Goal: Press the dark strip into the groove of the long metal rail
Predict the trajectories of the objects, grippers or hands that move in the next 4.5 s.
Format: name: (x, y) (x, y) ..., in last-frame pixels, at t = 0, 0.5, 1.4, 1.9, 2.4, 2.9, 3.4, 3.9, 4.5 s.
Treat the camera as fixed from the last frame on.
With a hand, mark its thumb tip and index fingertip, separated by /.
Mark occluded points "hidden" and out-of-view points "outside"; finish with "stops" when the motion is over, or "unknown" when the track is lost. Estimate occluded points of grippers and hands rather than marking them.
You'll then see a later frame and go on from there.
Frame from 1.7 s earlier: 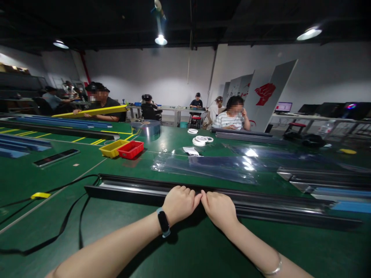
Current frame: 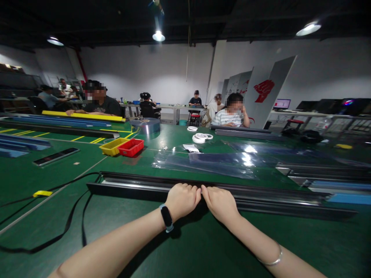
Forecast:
right hand: (204, 189)/(209, 197) (204, 188)/(208, 197) (206, 188)/(213, 196) (206, 190)/(212, 197) (213, 188)/(217, 194) (218, 193)/(214, 189) (216, 190)/(220, 199) (216, 192)/(217, 194) (217, 193)/(216, 192)

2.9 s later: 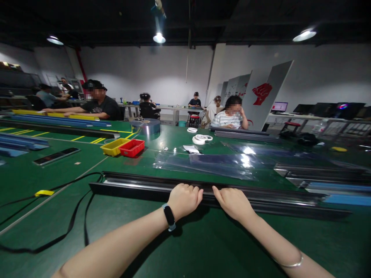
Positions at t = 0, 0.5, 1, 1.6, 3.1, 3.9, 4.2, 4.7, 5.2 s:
long dark flexible strip: (70, 227) (69, 228) (70, 226) (69, 225) (68, 226) (69, 225) (68, 226) (59, 224) (60, 224)
left hand: (202, 193)/(196, 196) (202, 193)/(195, 196) (202, 193)/(195, 196) (202, 193)/(196, 196) (207, 197)/(198, 196) (210, 200)/(203, 196) (211, 202)/(206, 196) (207, 201)/(200, 197) (208, 199)/(198, 198)
right hand: (218, 193)/(214, 189) (217, 190)/(221, 199) (217, 192)/(218, 194) (218, 193)/(216, 192) (217, 193)/(217, 193) (216, 190)/(220, 198) (215, 190)/(220, 200) (212, 191)/(216, 198) (210, 193)/(206, 195)

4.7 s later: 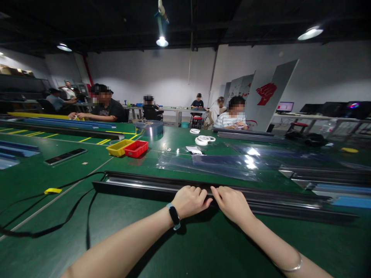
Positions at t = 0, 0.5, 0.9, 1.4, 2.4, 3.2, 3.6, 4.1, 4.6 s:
right hand: (214, 191)/(219, 198) (213, 193)/(209, 195) (214, 191)/(216, 199) (214, 190)/(214, 198) (215, 192)/(215, 197) (215, 190)/(214, 196) (213, 192)/(213, 198) (214, 192)/(215, 193) (221, 192)/(214, 186)

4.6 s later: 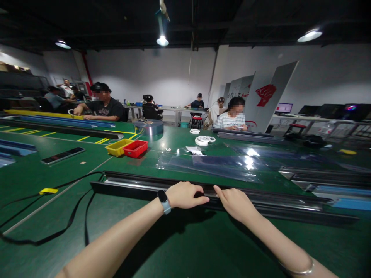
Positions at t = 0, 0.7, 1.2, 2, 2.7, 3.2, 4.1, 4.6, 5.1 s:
long black metal rail: (209, 195) (209, 195) (208, 195) (208, 195) (209, 195) (210, 196) (210, 196) (204, 198) (201, 196)
long dark flexible strip: (71, 222) (70, 223) (70, 223) (69, 224) (72, 224) (71, 224) (71, 217) (52, 212) (65, 215)
left hand: (208, 200)/(203, 196) (208, 201)/(202, 197) (208, 202)/(203, 197) (219, 202)/(205, 199) (222, 203)/(208, 198) (221, 203)/(209, 198) (221, 209)/(211, 197) (206, 207)/(196, 198) (206, 205)/(196, 198)
right hand: (222, 194)/(215, 188) (216, 193)/(215, 193) (215, 194)/(216, 197) (219, 194)/(216, 191) (221, 194)/(217, 190) (222, 196)/(216, 189) (219, 194)/(219, 196) (215, 194)/(220, 200) (214, 193)/(221, 202)

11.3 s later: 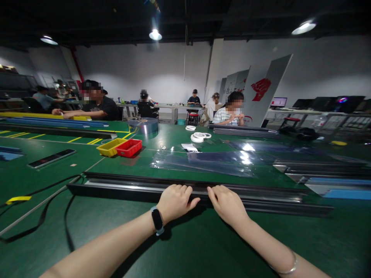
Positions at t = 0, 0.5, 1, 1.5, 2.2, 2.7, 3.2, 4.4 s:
long dark flexible strip: (42, 219) (29, 218) (36, 216) (33, 218) (22, 218) (20, 216) (23, 215) (19, 219)

